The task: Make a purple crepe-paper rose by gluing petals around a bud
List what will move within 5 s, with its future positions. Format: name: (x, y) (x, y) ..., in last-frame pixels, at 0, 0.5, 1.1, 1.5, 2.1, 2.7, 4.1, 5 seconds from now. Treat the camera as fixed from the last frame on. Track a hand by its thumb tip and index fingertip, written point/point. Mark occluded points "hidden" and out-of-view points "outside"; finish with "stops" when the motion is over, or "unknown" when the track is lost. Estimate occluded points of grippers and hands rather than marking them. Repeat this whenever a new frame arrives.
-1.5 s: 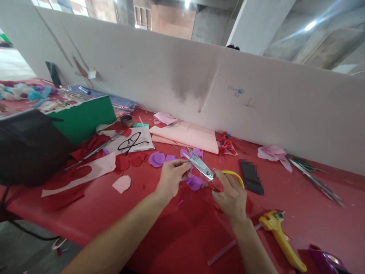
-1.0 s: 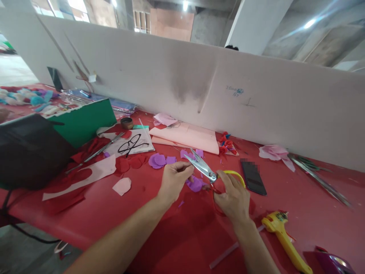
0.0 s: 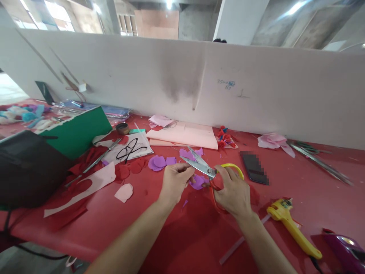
scissors with yellow and red handles: (212, 173) (212, 174) (233, 167) (224, 171) (212, 173) (214, 173) (220, 170) (222, 165)
purple crepe-paper rose bud: hidden hidden (191, 150) (193, 150) hidden hidden (194, 150) (211, 174)
left hand: (194, 169)/(194, 176) (195, 169)/(195, 175) (191, 161)/(189, 161) (188, 160)/(188, 159) (193, 165)/(193, 163) (196, 166)/(196, 163) (190, 161)/(188, 160) (212, 181)/(209, 180)
right hand: (211, 179)/(215, 168) (210, 179)/(215, 169) (226, 172)/(230, 166) (218, 178)/(224, 168) (211, 179)/(215, 166) (217, 179)/(217, 166) (220, 176)/(224, 171) (217, 181)/(217, 167)

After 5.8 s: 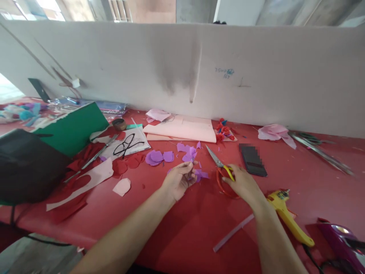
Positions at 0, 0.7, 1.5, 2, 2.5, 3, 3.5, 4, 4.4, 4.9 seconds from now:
scissors with yellow and red handles: (223, 167) (208, 166) (212, 167) (211, 169) (210, 168) (208, 168) stops
purple crepe-paper rose bud: (191, 154) (188, 146) (186, 144) (189, 147) (189, 146) (188, 146) (188, 148) stops
left hand: (194, 164)/(195, 164) (183, 155)/(182, 159) (184, 156)/(181, 162) (188, 159)/(184, 164) (191, 161)/(188, 164) (189, 159)/(186, 163) (192, 160)/(187, 163) stops
right hand: (226, 176)/(226, 167) (207, 176)/(211, 162) (216, 173)/(214, 160) (217, 175)/(212, 161) (219, 174)/(212, 162) (218, 176)/(210, 163) (209, 173)/(209, 163) (210, 174)/(207, 165) (209, 175)/(207, 166) (206, 175)/(207, 164)

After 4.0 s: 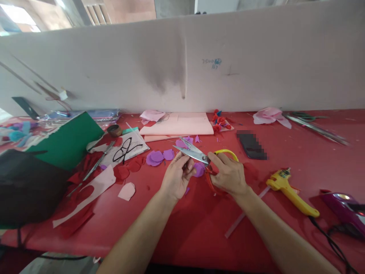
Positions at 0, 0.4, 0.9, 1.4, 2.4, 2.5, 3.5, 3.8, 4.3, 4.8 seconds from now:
scissors with yellow and red handles: (206, 160) (206, 159) (207, 159) (206, 160) (219, 152) stops
purple crepe-paper rose bud: (186, 142) (186, 143) (188, 143) (187, 142) (209, 162) (209, 162) (206, 155) (206, 155) (209, 158) (212, 162)
left hand: (192, 155)/(187, 160) (192, 155)/(187, 159) (192, 156)/(187, 159) (191, 153)/(186, 157) (208, 165)/(207, 168) (209, 166)/(207, 168) (208, 164)/(203, 162) (208, 164)/(205, 163) (208, 166)/(207, 162) (210, 168)/(208, 163)
right hand: (211, 165)/(208, 157) (211, 166)/(207, 157) (208, 166)/(207, 155) (212, 166)/(209, 157) (207, 168)/(206, 165) (208, 168)/(206, 166) (206, 164)/(205, 166) (208, 165)/(206, 167) (211, 167)/(208, 167) (215, 169)/(212, 168)

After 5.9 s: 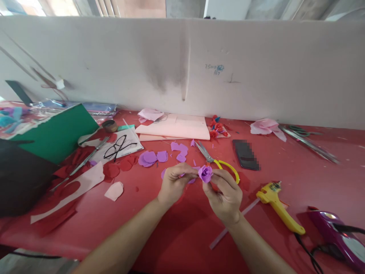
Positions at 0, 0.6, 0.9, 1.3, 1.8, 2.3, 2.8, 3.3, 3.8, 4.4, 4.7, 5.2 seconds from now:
purple crepe-paper rose bud: (205, 174) (202, 161) (206, 169) (206, 172) (205, 168) (201, 169) (204, 165) (207, 169) (204, 169) stops
left hand: (198, 175)/(200, 178) (201, 172)/(198, 172) (202, 176)/(200, 175) (202, 177)/(200, 177) (201, 174)/(199, 174) (198, 173)/(195, 172) (198, 172)/(197, 170) (195, 172)/(199, 169) (195, 170)/(197, 170) (194, 170)/(196, 170) (195, 172)/(196, 171) (193, 170)/(193, 168)
right hand: (207, 178)/(203, 178) (200, 172)/(198, 170) (201, 175)/(197, 172) (201, 176)/(196, 176) (201, 174)/(198, 175) (215, 173)/(214, 163) (216, 171)/(213, 166) (213, 171)/(213, 170) (211, 172)/(210, 176) (210, 172)/(209, 173) (211, 170)/(211, 171) (213, 169)/(213, 165)

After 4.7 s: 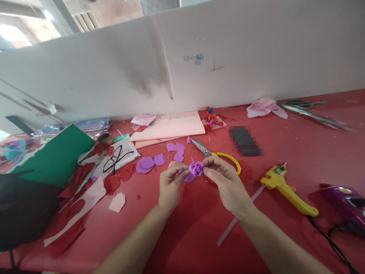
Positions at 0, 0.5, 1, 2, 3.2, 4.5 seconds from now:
purple crepe-paper rose bud: (196, 169) (194, 167) (196, 171) (199, 174) (192, 168) (170, 148)
yellow hot glue gun: (283, 188) (283, 188) (283, 188) (283, 188) (283, 188) (320, 178)
left hand: (190, 171)/(190, 169) (187, 169)/(187, 168) (192, 172)/(191, 171) (195, 174)/(193, 174) (186, 168)/(186, 167) (173, 160)/(172, 160)
right hand: (203, 167)/(203, 168) (204, 166)/(204, 161) (204, 167)/(202, 165) (206, 172)/(200, 172) (270, 182)/(271, 188) (289, 178)/(294, 174)

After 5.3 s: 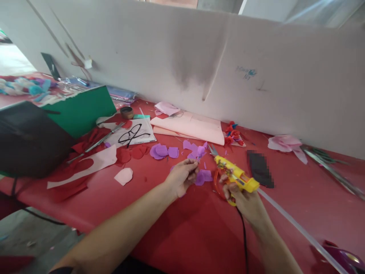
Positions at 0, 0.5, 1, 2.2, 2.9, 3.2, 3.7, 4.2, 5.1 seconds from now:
purple crepe-paper rose bud: (201, 151) (155, 131) hidden (158, 137) (154, 137) (155, 138) (152, 132) (146, 130) hidden
yellow hot glue gun: (235, 177) (248, 177) (253, 180) (250, 180) (248, 181) (248, 181) (250, 181) (248, 181) (231, 225)
purple crepe-paper petal: hidden hidden hidden (172, 155) (172, 155) (172, 155) (171, 155) (169, 156) (188, 204)
left hand: (201, 164)/(195, 165) (158, 140)/(159, 144) unknown
right hand: (228, 180)/(223, 182) (242, 172)/(232, 179) (240, 176)/(231, 181) (238, 176)/(228, 180) (235, 176)/(226, 182) (235, 177)/(227, 182) (234, 177)/(230, 186) (228, 180)/(228, 188) (226, 232)/(227, 247)

